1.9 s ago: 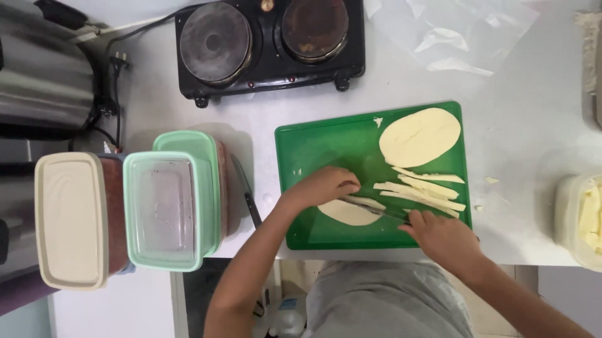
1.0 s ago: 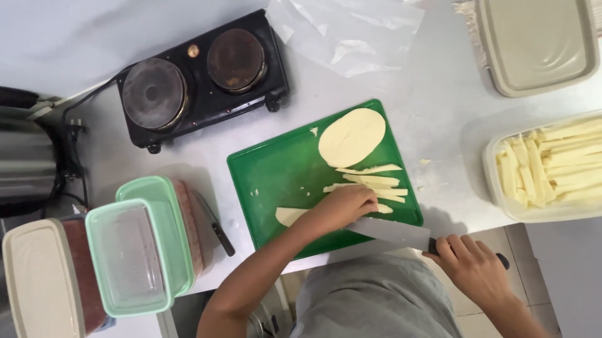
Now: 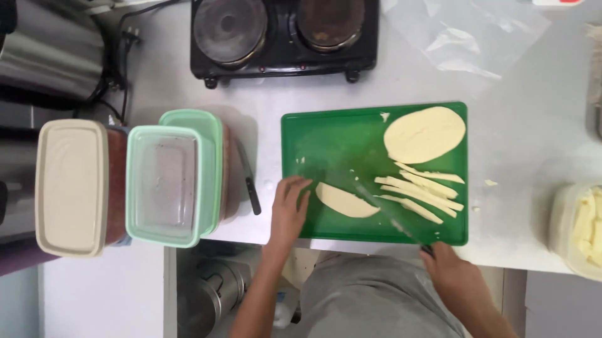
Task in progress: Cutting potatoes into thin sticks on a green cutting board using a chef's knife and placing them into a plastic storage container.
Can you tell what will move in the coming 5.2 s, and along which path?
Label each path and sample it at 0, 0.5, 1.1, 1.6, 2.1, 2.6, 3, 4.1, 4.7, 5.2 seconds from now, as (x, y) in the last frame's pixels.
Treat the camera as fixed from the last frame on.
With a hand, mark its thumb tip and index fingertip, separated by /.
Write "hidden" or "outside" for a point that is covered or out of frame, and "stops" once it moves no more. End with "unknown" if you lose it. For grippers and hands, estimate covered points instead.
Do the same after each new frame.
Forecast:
black-handled chef's knife: (406, 232) (378, 221) (376, 220) (389, 231) (464, 253) (468, 253) (392, 235) (374, 225) (392, 227) (450, 255)
half-oval potato slice: (345, 202) (335, 205) (334, 205) (341, 196) (341, 196) (341, 196) (351, 204) (344, 207) (337, 203) (330, 192)
thin potato stick: hidden (343, 198) (343, 198) (359, 199) (432, 219) (432, 199) (418, 202) stops
long potato stick: hidden hidden hidden hidden hidden hidden hidden (345, 201) (366, 197) (416, 230)
left hand: (307, 195)/(308, 180) (305, 208)/(314, 190) (335, 226)/(341, 208) (313, 201)/(312, 194) (412, 215)/(414, 210) (414, 191)/(412, 181) (320, 194)/(329, 180) (313, 206)/(321, 189) (334, 223)/(336, 212) (398, 230)/(401, 221)
right hand: (423, 256)/(435, 250) (387, 240)/(408, 237) (386, 239)/(406, 236) (398, 249)/(415, 246) (466, 270)/(491, 267) (476, 273)/(498, 265) (407, 260)/(425, 257) (384, 245)/(406, 246) (400, 249)/(413, 248) (454, 270)/(475, 263)

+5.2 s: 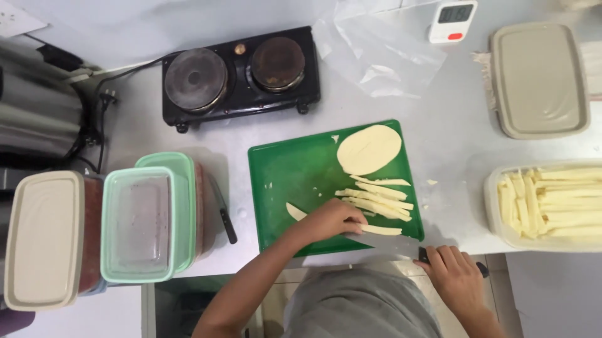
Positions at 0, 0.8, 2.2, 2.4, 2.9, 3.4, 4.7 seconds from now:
black-handled chef's knife: (409, 249) (427, 253) (342, 242) (346, 242) (343, 236) (344, 225) (415, 228)
half-oval potato slice: (298, 214) (298, 214) (308, 223) (308, 222) (314, 223) hidden (287, 217)
long potato stick: (374, 229) (401, 219) (378, 226) stops
curved potato stick: hidden hidden (306, 215) (306, 215) (308, 217) (309, 224) (355, 187)
left hand: (360, 233)/(363, 226) (400, 226)/(396, 218) (277, 225)/(283, 207) (279, 224)/(284, 207) (305, 215)/(290, 202) (300, 222)/(294, 213) (332, 200)/(331, 189)
right hand: (415, 262)/(430, 251) (434, 266)/(446, 252) (351, 259)/(368, 257) (352, 258)/(369, 256) (357, 256)/(370, 253) (362, 252)/(371, 253) (431, 249)/(416, 271)

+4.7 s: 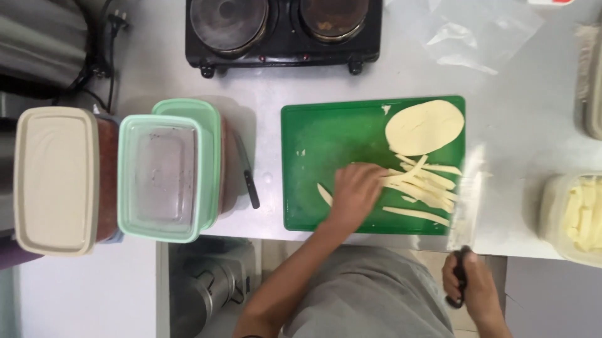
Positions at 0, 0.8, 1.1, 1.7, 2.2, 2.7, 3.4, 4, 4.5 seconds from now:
black-handled chef's knife: (464, 225) (361, 232) (364, 227) (365, 224) (373, 248) (368, 212) (375, 223) (387, 211) (365, 193)
half-oval potato slice: (326, 196) (337, 207) (338, 210) (350, 188) (351, 190) (335, 176) (342, 177) (369, 186) (325, 176)
left hand: (380, 184)/(383, 173) (306, 203)/(318, 186) (313, 200)/(324, 183) (343, 187)/(350, 170) (338, 182)/(345, 174) (344, 168)/(348, 161) (356, 171)/(358, 156) (378, 182)/(380, 168) (335, 166)/(337, 161)
right hand: (480, 250)/(457, 270) (376, 257)/(392, 256) (378, 252)/(393, 244) (390, 229)/(385, 250) (406, 233)/(402, 259) (391, 230)/(403, 227) (396, 233)/(410, 230) (404, 224)/(404, 226) (383, 211)/(381, 216)

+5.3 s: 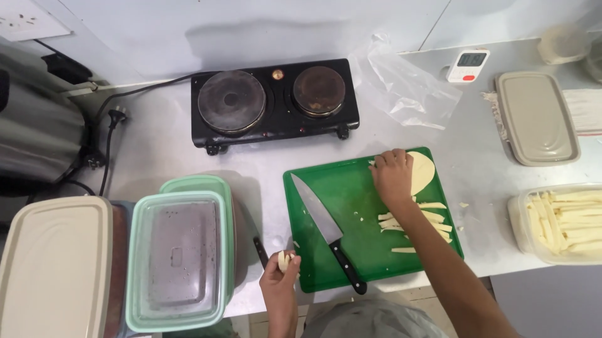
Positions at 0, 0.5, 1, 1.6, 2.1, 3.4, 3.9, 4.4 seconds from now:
half-oval potato slice: (284, 262) (283, 261) (292, 309) outside (273, 327) (317, 299) (445, 283) (477, 269)
small potato scrap: (373, 162) (414, 174) hidden hidden hidden hidden hidden hidden
left hand: (295, 257)/(294, 254) (291, 257)/(291, 250) (293, 299)/(290, 291) outside/(297, 336) (272, 320)/(275, 310) (318, 294)/(319, 286) (446, 274)/(443, 268) (482, 263)/(476, 255)
right hand: (371, 168)/(376, 158) (418, 171)/(416, 171) (408, 248)/(404, 237) (401, 230)/(400, 224) (344, 204)/(348, 215) (439, 212)/(438, 208) (536, 232)/(532, 228) (551, 237)/(540, 229)

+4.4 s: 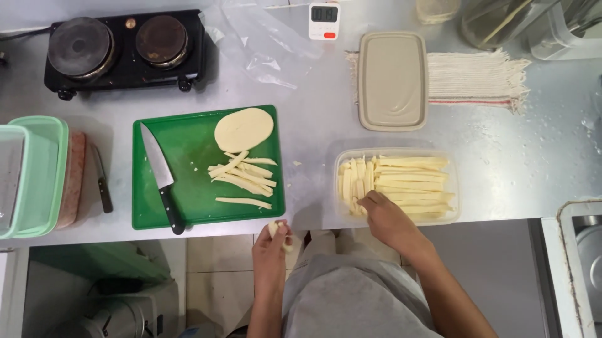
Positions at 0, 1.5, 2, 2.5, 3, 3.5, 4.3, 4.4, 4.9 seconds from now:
half-oval potato slice: (277, 233) (339, 180) (323, 168) (296, 181) (359, 184) hidden hidden hidden hidden
long potato stick: (245, 201) (245, 201) (245, 201) (245, 201) (245, 201) (245, 201) (263, 191) (300, 183) (410, 176)
left hand: (281, 227)/(285, 221) (340, 177)/(341, 170) (329, 160)/(335, 157) (294, 177)/(298, 168) (362, 178)/(359, 167) (305, 181)/(299, 171) (254, 195)/(257, 183) (288, 186)/(292, 174) (390, 182)/(397, 174)
right hand: (372, 214)/(361, 204) (352, 181)/(351, 169) (383, 183)/(383, 173) (355, 197)/(364, 184) (359, 198)/(364, 187) (340, 202)/(349, 205) (275, 205)/(279, 195) (310, 201)/(311, 187) (426, 182)/(423, 173)

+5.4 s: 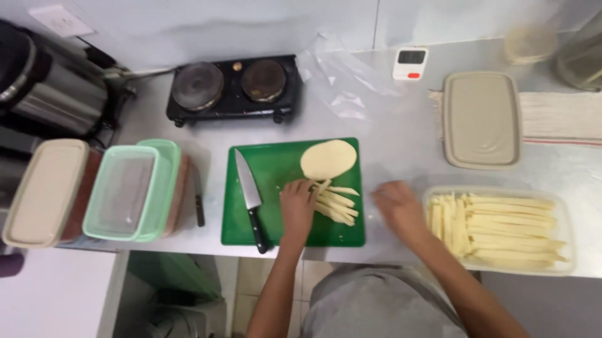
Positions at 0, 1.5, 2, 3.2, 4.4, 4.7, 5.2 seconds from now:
tapered potato stick: (339, 189) (339, 189) (343, 183) (521, 214) hidden hidden hidden
short potato stick: hidden (342, 187) (342, 187) (342, 187) (341, 182) (417, 185) (526, 235)
left hand: (317, 189)/(318, 183) (434, 196)/(435, 189) (322, 181)/(327, 176) (496, 222)/(495, 215) (329, 186)/(330, 180) (403, 189)/(406, 181) (505, 234)/(507, 229)
right hand: (380, 203)/(375, 193) (509, 201)/(506, 191) (358, 186)/(357, 182) (548, 222)/(549, 218) (356, 188)/(357, 184) (433, 191)/(433, 187) (548, 242)/(547, 232)

